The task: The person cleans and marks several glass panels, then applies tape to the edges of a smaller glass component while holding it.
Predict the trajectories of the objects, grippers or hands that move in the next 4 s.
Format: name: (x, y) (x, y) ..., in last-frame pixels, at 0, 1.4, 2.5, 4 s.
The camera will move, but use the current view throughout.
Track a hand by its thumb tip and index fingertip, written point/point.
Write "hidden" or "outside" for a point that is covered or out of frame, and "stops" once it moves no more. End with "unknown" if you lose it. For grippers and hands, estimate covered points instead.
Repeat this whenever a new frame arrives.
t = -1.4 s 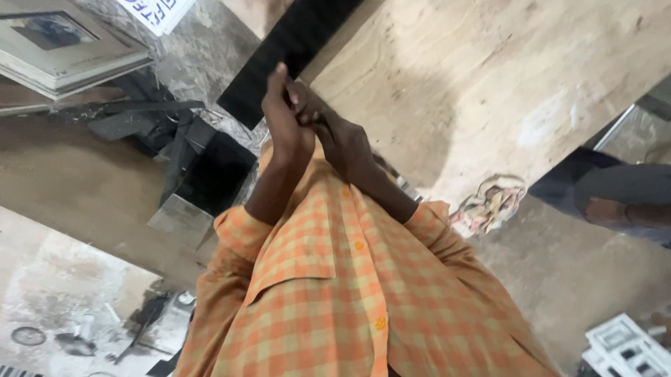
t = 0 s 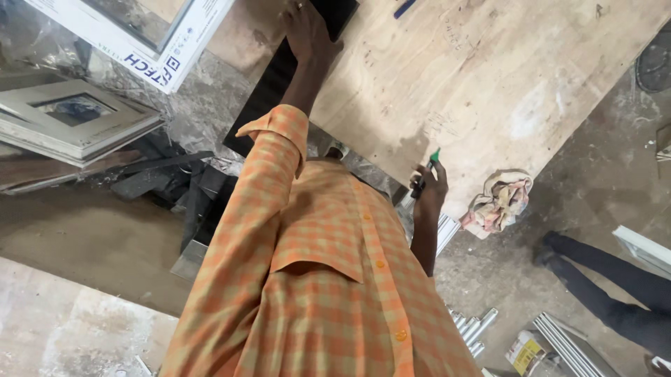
long black glass strip: (283, 69) (272, 73) (340, 112) (345, 86)
green marker pen: (425, 174) (432, 170) (412, 120) (365, 89)
left hand: (339, 38)/outside (330, 36)/(303, 5) (300, 156)/(305, 153) (318, 152)/(316, 154)
right hand: (426, 168)/(430, 157) (435, 165)/(438, 155) (417, 107)/(398, 104) (348, 98)/(348, 91)

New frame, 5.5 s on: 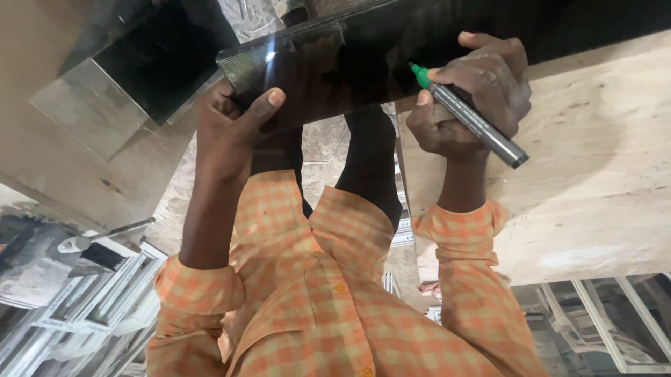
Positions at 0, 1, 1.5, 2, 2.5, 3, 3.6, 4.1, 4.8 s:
long black glass strip: (430, 44) (423, 49) (426, 45) (419, 48) (423, 88) (432, 137) (449, 215) (419, 143) (494, 223)
green marker pen: (470, 116) (480, 111) (484, 112) (488, 102) (567, 198) (548, 334) outside outside (601, 239)
left hand: (281, 96)/(272, 75) (280, 96)/(272, 73) (277, 94)/(270, 75) (276, 93)/(270, 74) (278, 105)/(272, 80) (267, 105)/(262, 82) (361, 136)/(329, 60) (341, 103)/(320, 32) (298, 140)/(308, 131)
right hand: (429, 88)/(435, 73) (433, 83)/(443, 69) (433, 88)/(443, 75) (435, 76)/(447, 64) (465, 94)/(479, 83) (520, 198)/(554, 200) (546, 136)/(612, 126) (495, 20)/outside (576, 76)/(605, 89)

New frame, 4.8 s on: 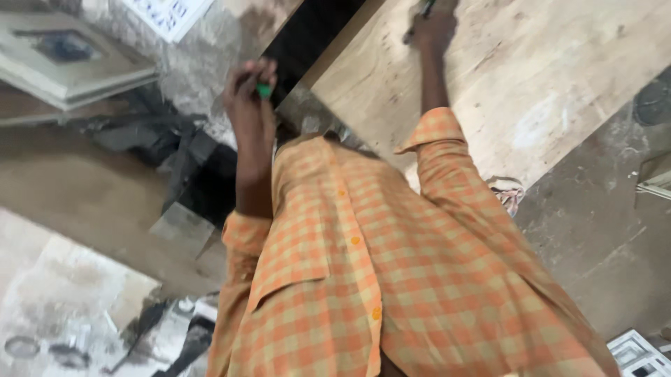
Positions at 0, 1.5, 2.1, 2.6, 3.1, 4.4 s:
green marker pen: (418, 19) (420, 112) (494, 72) (530, 53) (530, 53) hidden
green marker cap: (264, 90) (345, 90) (464, 61) (560, 39) (560, 39) hidden
roll of brown tape: outside outside outside hidden hidden (494, 142)
left hand: (251, 76)/(249, 64) (323, 69)/(332, 78) (334, 86)/(317, 51) (328, 73)/(310, 44) (300, 89)/(293, 82) (419, 124)/(426, 114)
right hand: (415, 13)/(439, 6) (347, 110)/(348, 97) (446, 120)/(465, 110) (429, 86)/(438, 73) unknown

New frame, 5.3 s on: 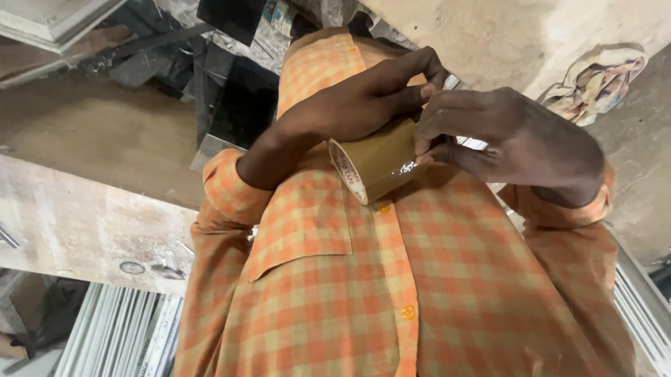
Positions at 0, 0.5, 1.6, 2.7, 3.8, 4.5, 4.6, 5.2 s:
roll of brown tape: (377, 162) (373, 158) (386, 158) (371, 154) (364, 152) (362, 133) (363, 127) (355, 112)
left hand: (431, 93)/(433, 95) (421, 94)/(421, 97) (422, 100)/(422, 94) (418, 89)/(420, 88) (416, 91)/(417, 89) (412, 72)/(415, 79) (412, 67)/(414, 74) (393, 133)/(383, 89)
right hand: (428, 158)/(426, 148) (421, 162)/(428, 138) (437, 156)/(447, 126) (429, 147)/(451, 117) (430, 147)/(434, 133) (418, 128)/(422, 123) (423, 120)/(427, 120) (424, 113)/(428, 118)

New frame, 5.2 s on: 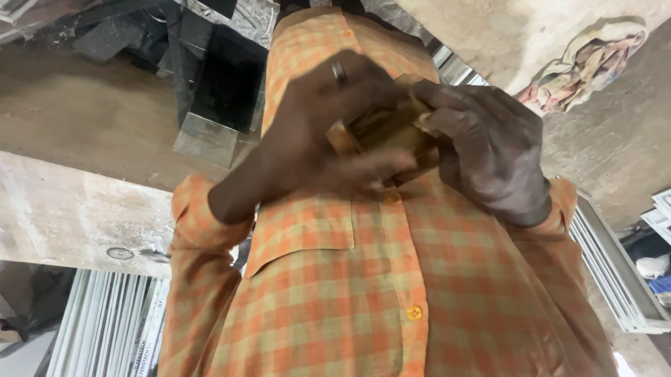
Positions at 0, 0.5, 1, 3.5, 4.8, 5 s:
roll of brown tape: (390, 134) (396, 128) (405, 118) (371, 128) (369, 122) (368, 121)
left hand: (400, 130)/(393, 82) (399, 161)/(393, 111) (402, 138)/(396, 104) unknown
right hand: (433, 108)/(437, 115) (419, 108)/(423, 114) (432, 127)/(420, 98) (388, 152)/(380, 94) (385, 144)/(378, 84) (385, 144)/(378, 85)

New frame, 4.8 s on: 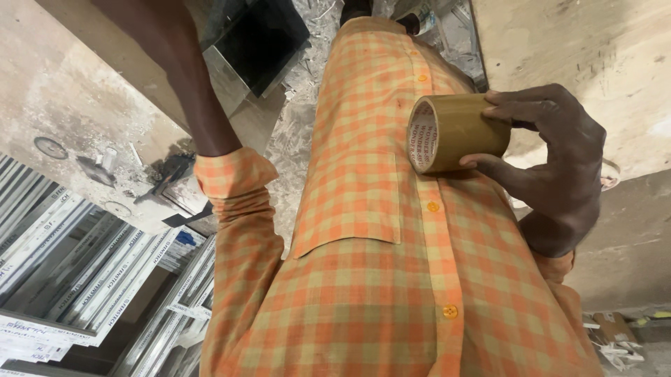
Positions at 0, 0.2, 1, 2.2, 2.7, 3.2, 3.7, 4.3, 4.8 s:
roll of brown tape: (458, 133) (458, 132) (488, 140) (495, 139) (492, 139) (486, 138) (485, 139) (490, 132) (496, 128)
right hand: (460, 159)/(491, 104) (460, 159)/(490, 104) (475, 169)/(523, 115) (478, 164)/(511, 111) (477, 155)/(509, 104) (473, 153)/(505, 102) (472, 154)/(502, 105) (474, 149)/(515, 97) (477, 157)/(524, 101)

